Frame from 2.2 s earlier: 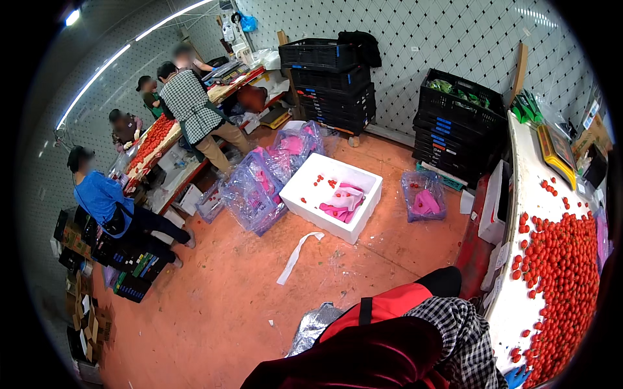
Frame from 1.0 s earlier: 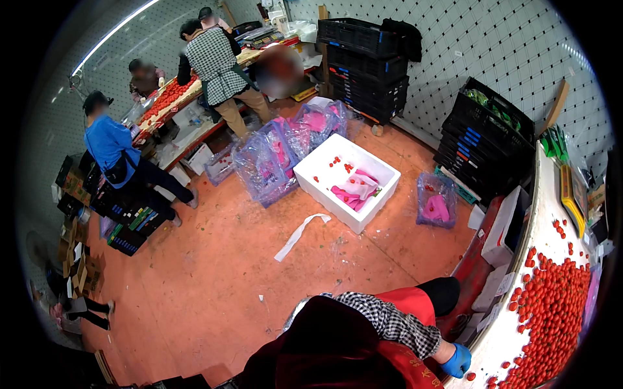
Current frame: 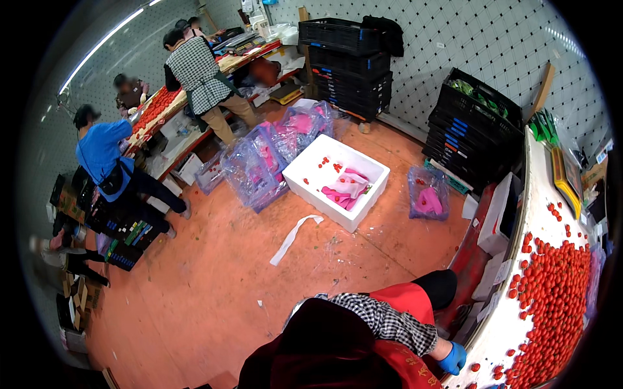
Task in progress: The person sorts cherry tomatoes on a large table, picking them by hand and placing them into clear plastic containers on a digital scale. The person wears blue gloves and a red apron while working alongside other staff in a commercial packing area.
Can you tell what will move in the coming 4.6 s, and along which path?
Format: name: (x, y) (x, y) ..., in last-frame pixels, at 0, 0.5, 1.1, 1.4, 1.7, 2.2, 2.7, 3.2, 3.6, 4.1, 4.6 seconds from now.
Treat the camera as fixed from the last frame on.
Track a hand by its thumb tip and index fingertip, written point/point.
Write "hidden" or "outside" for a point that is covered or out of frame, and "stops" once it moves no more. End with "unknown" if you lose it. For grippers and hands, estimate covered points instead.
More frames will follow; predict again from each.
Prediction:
handful of red cherry tomatoes: hidden hidden (504, 370) (503, 368) (502, 370) (499, 372) (503, 375) outside hidden hidden hidden
left hand: (455, 373)/(452, 370) (487, 357)/(496, 354) (515, 359)/(531, 352) (498, 363)/(513, 363) (507, 348)/(522, 341) (512, 361)/(514, 365) (520, 358)/(519, 367) outside unknown
right hand: outside/(507, 386) (488, 381)/(502, 379) (507, 373)/(519, 377) (495, 371)/(511, 371) (489, 387)/outside (507, 380)/(512, 376) outside/(515, 386) outside unknown

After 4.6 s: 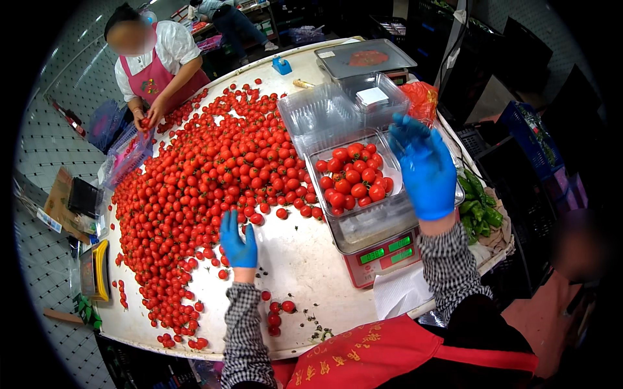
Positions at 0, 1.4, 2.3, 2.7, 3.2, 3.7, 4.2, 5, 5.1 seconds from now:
handful of red cherry tomatoes: hidden (245, 270) (255, 258) (262, 263) (246, 274) (270, 264) (297, 257) (298, 240) (294, 240)
single red cherry tomato: hidden hidden hidden hidden hidden hidden hidden (232, 386) outside
left hand: (248, 226)/(233, 210) (268, 285)/(250, 261) (255, 268)/(233, 256) (241, 271)/(234, 263) (224, 281)/(231, 263) (261, 273)/(254, 257) (245, 242)/(236, 240) (239, 388)/outside outside
right hand: (431, 137)/(405, 123) (263, 271)/(254, 257) (267, 272)/(248, 243) (264, 276)/(253, 245) (248, 291)/(232, 277) (262, 250)/(246, 255) (293, 237)/(271, 244) (291, 231)/(272, 234) (288, 232)/(270, 236)

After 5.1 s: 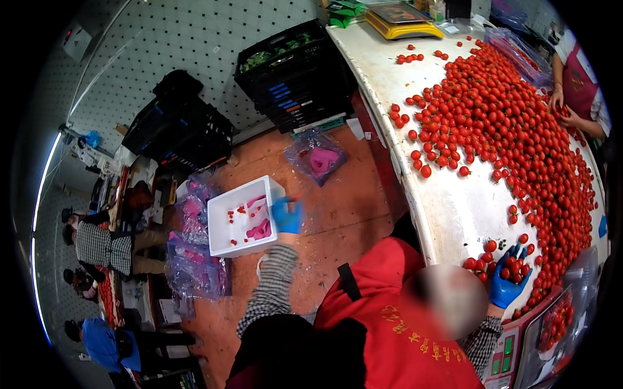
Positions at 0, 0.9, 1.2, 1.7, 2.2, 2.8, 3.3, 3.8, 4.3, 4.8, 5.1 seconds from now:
handful of red cherry tomatoes: (514, 270) (504, 259) (504, 260) (503, 271) (534, 283) (565, 339) (559, 323) stops
small bunch of red cherry tomatoes: hidden hidden hidden hidden (486, 259) (486, 259) (486, 259) (486, 259) (479, 251) (468, 231) (471, 219)
small bunch of red cherry tomatoes: hidden hidden hidden hidden hidden (484, 272) (484, 272) (484, 272) (478, 267) (507, 276) (507, 269)
left hand: (294, 204)/(287, 201) (509, 228)/(518, 237) (502, 226)/(519, 233) (530, 253)/(535, 252) (508, 218)/(519, 226) (466, 209)/(475, 220) (468, 220)/(475, 226) (453, 254)/(470, 227) (470, 264)/(489, 249) (473, 220)/(481, 219) (478, 201)/(484, 207)
right hand: (527, 269)/(522, 249) (532, 264)/(529, 248) (537, 274)/(536, 255) (525, 272)/(523, 252) (555, 298)/(560, 275) unknown

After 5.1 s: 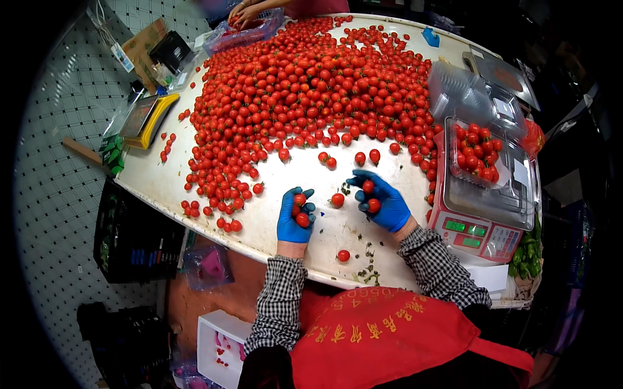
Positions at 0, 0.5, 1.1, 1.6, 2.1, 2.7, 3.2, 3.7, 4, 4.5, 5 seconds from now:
small bunch of red cherry tomatoes: (300, 210) (326, 164) (364, 166) (470, 149) (470, 149) hidden hidden hidden hidden hidden hidden
small bunch of red cherry tomatoes: (371, 197) (342, 207) (422, 193) (489, 157) (489, 157) hidden hidden hidden hidden hidden hidden
few red cherry tomatoes: hidden hidden hidden hidden hidden (361, 161) (358, 143) (367, 149) (394, 187) (369, 229) (369, 224)
few red cherry tomatoes: hidden hidden hidden hidden hidden hidden hidden (314, 139) (328, 130) (329, 179) (331, 188)
left hand: (289, 194)/(300, 188) (331, 166)/(331, 156) (360, 140)/(373, 136) (472, 121)/(466, 109) (357, 154)/(345, 130) (323, 181)/(318, 161) (319, 157)/(315, 141) (323, 141)/(323, 128) (337, 133)/(339, 125) (339, 180)/(334, 177) (343, 173)/(345, 177)
right hand: (371, 178)/(353, 174) (337, 211)/(334, 200) (439, 172)/(417, 167) (506, 150)/(507, 137) (408, 203)/(405, 188) (356, 168)/(362, 147) (349, 140)/(349, 136) (365, 138)/(360, 133) (391, 166)/(385, 165) (365, 232)/(366, 219) (375, 221)/(365, 221)

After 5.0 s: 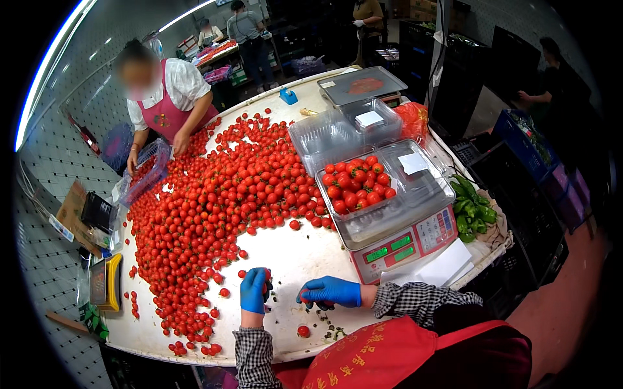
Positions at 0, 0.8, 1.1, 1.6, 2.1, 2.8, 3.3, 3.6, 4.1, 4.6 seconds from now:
few red cherry tomatoes: (310, 296) (377, 174) (371, 180) (371, 180) hidden hidden hidden hidden hidden hidden
few red cherry tomatoes: (266, 285) (344, 185) (345, 188) (345, 188) hidden hidden hidden hidden hidden hidden
few red cherry tomatoes: hidden hidden hidden hidden hidden hidden (263, 241) (264, 242) (280, 252) (290, 251)
few red cherry tomatoes: hidden hidden hidden hidden hidden hidden hidden (247, 246) (250, 240) (229, 259)
left hand: (264, 271)/(269, 272) (343, 187)/(334, 170) (316, 206)/(311, 190) (296, 233)/(288, 216) (281, 227)/(275, 210) (258, 286)/(250, 272) (255, 256)/(249, 244) (253, 251)/(250, 237) (258, 252)/(258, 241) (227, 262)/(225, 250)
right hand: (304, 296)/(300, 298) (376, 164)/(374, 148) (398, 167)/(392, 152) (333, 284)/(322, 281) (287, 274)/(280, 268) (270, 270)/(257, 256) (266, 246)/(257, 230) (261, 245)/(254, 236) (275, 255)/(269, 247) (285, 255)/(282, 247)

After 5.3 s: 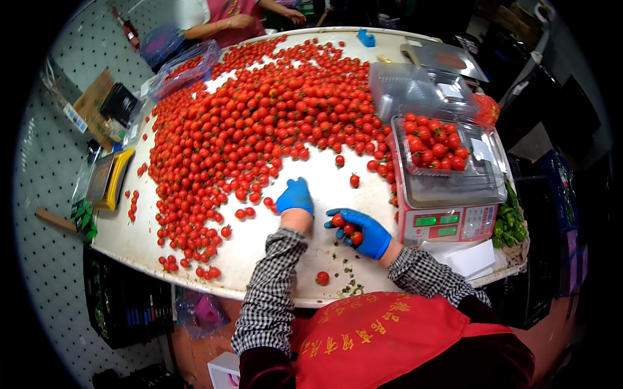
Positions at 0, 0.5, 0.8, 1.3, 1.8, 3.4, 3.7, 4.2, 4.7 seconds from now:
few red cherry tomatoes: (348, 229) (436, 177) (454, 113) (446, 132) (446, 132) hidden hidden hidden hidden
few red cherry tomatoes: (297, 192) (329, 173) (388, 157) (342, 198) (357, 186) (395, 131) (397, 131) (391, 137) (402, 132)
left hand: (302, 193)/(302, 188) (338, 170)/(334, 158) (394, 153)/(391, 140) (342, 189)/(343, 180) (361, 179)/(358, 167) (400, 129)/(393, 112) (400, 138)/(396, 124) (391, 139)/(385, 125) (401, 141)/(395, 120)
right hand: (344, 213)/(329, 214) (437, 177)/(429, 162) (447, 116)/(447, 102) (480, 147)/(473, 138) (496, 183)/(490, 175) (501, 203)/(494, 196) (501, 200)/(493, 194) (450, 137)/(447, 123) (437, 115)/(437, 103)

